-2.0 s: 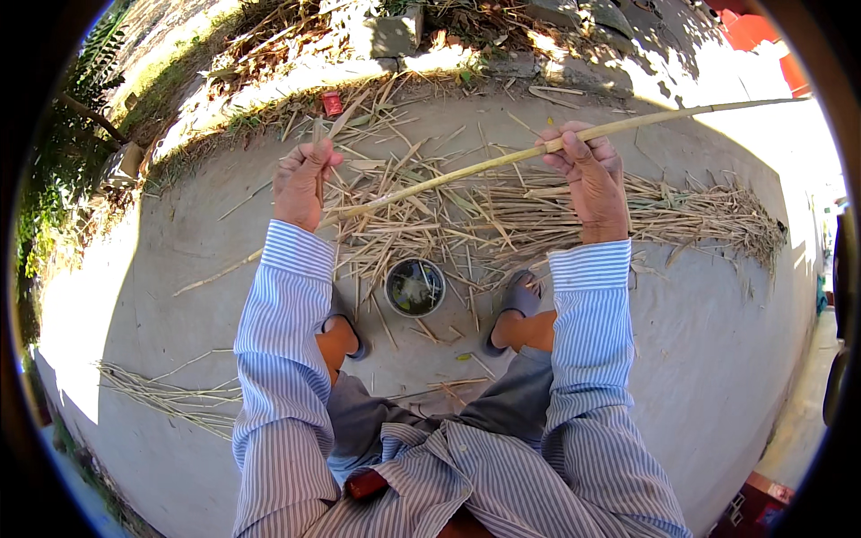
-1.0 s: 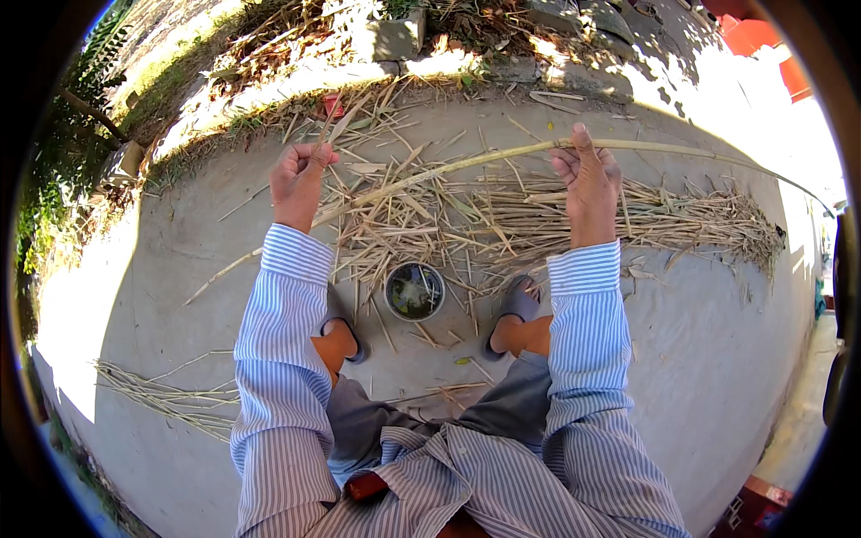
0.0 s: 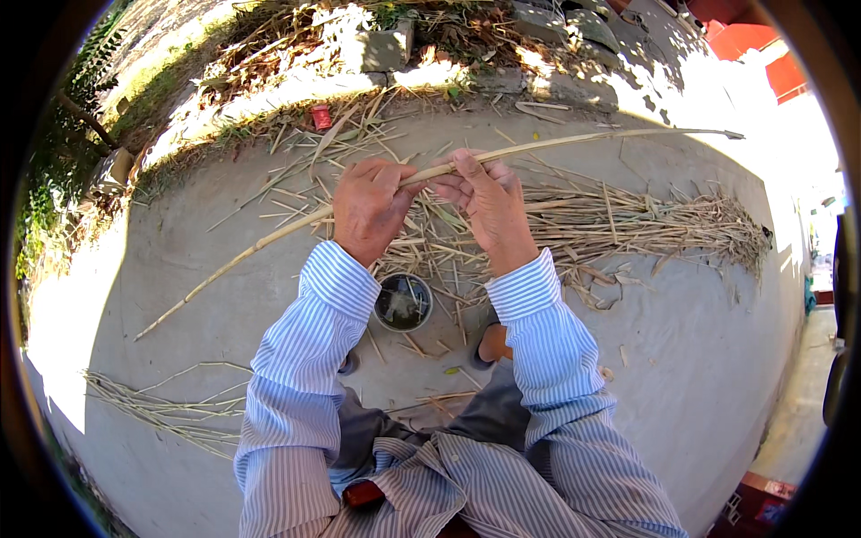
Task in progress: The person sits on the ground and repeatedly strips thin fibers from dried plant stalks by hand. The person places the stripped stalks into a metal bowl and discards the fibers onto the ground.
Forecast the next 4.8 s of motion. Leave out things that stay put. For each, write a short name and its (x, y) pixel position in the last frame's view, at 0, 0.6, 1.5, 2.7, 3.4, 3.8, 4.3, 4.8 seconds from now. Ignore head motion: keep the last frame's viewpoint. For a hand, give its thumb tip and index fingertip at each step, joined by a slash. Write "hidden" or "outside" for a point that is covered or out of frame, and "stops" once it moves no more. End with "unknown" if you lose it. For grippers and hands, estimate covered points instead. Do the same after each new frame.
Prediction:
long dried plant stalk: (430, 172) (429, 179) (417, 172) (419, 193) (418, 201) (408, 197) (398, 177) (411, 175)
left hand: (419, 188)/(409, 174) (284, 141)/(269, 140) (363, 179)/(347, 170) (297, 154)/(294, 154) (303, 157)/(291, 159) (357, 209)/(342, 194) (369, 200)/(358, 189) (368, 189)/(353, 174)
right hand: (464, 154)/(452, 156) (493, 153)/(489, 160) (469, 146)/(463, 146) (471, 152)/(465, 156) (494, 149)/(488, 157) (505, 139)/(500, 151) (508, 132)/(500, 141) (510, 132)/(512, 145)

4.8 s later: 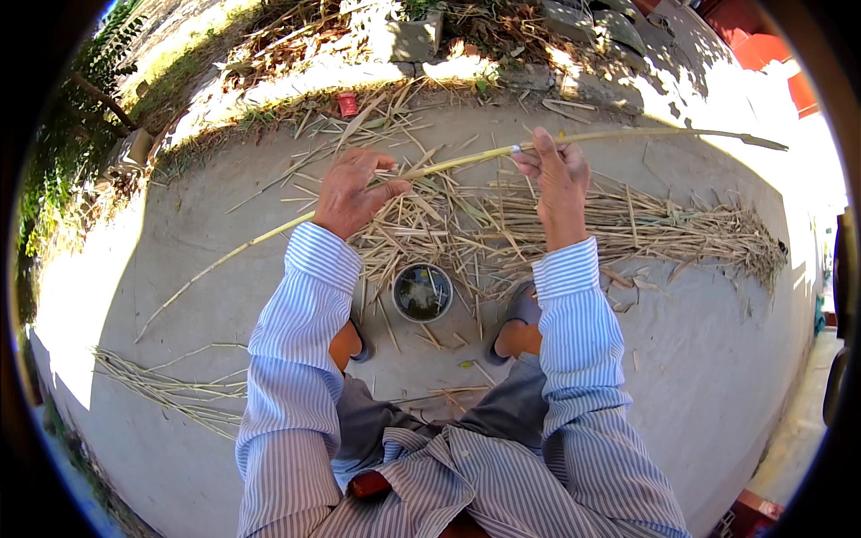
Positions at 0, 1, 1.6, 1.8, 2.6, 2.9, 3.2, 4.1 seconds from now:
long dried plant stalk: (441, 165) (444, 167) (438, 161) (412, 166) (391, 186) (382, 178) (384, 181) (383, 191)
left hand: (397, 177)/(383, 162) (387, 191)/(377, 193) (405, 184)/(391, 173) (357, 192)/(345, 186) (329, 116)/(315, 119) (365, 184)/(357, 177) (388, 190)/(381, 179) (318, 170)/(303, 160)
right hand: (542, 129)/(543, 142) (551, 129)/(551, 144) (515, 132)/(506, 138) (550, 129)/(541, 136) (503, 142)/(499, 156) (513, 134)/(509, 147) (516, 128)/(513, 143) (538, 130)/(532, 133)

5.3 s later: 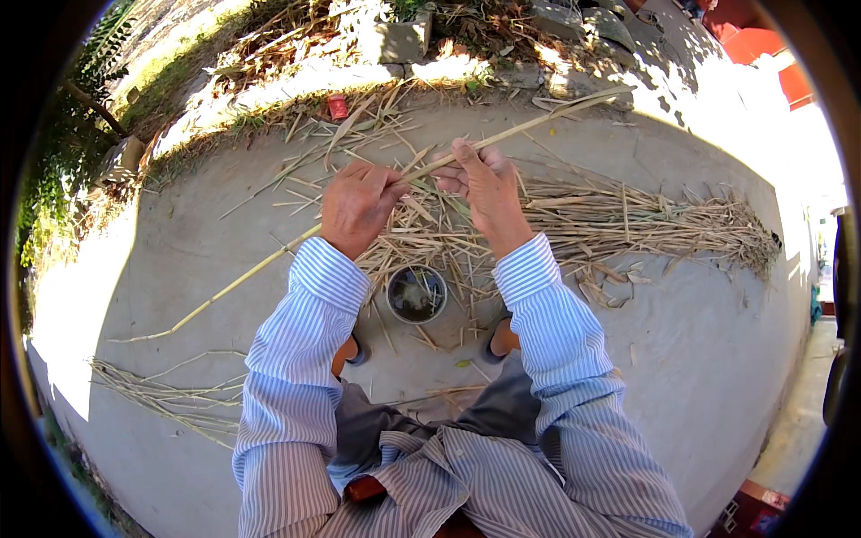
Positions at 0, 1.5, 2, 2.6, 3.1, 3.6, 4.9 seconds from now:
long dried plant stalk: (374, 195) (362, 208) (367, 212) (358, 194) (358, 185) (362, 180) (320, 197)
left hand: (404, 191)/(394, 182) (399, 207)/(387, 193) (369, 181)/(366, 182) (391, 196)/(382, 179) (348, 170)/(342, 162) (322, 162)/(315, 156) (403, 175)/(398, 161)
right hand: (465, 138)/(460, 148) (511, 135)/(504, 145) (516, 134)/(510, 147) (526, 130)/(517, 143) (522, 130)/(513, 143) (526, 129)/(515, 141) (500, 136)/(489, 149)

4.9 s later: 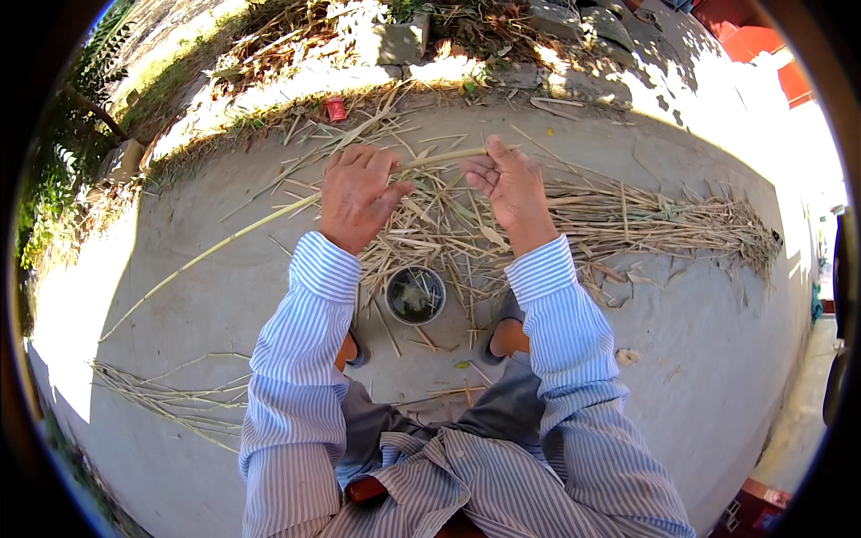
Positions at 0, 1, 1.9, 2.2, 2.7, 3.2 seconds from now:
long dried plant stalk: (316, 199) (321, 214) (320, 219) (321, 234) stops
left hand: (399, 177)/(393, 163) (381, 184)/(362, 166) (384, 191)/(374, 186) (386, 201)/(385, 202) (389, 177)/(376, 169) (415, 185)/(404, 187)
right hand: (496, 137)/(485, 150) (525, 133)/(513, 145) (530, 123)/(516, 135) (534, 118)/(518, 130) (521, 118)/(506, 130) (464, 153)/(457, 155)

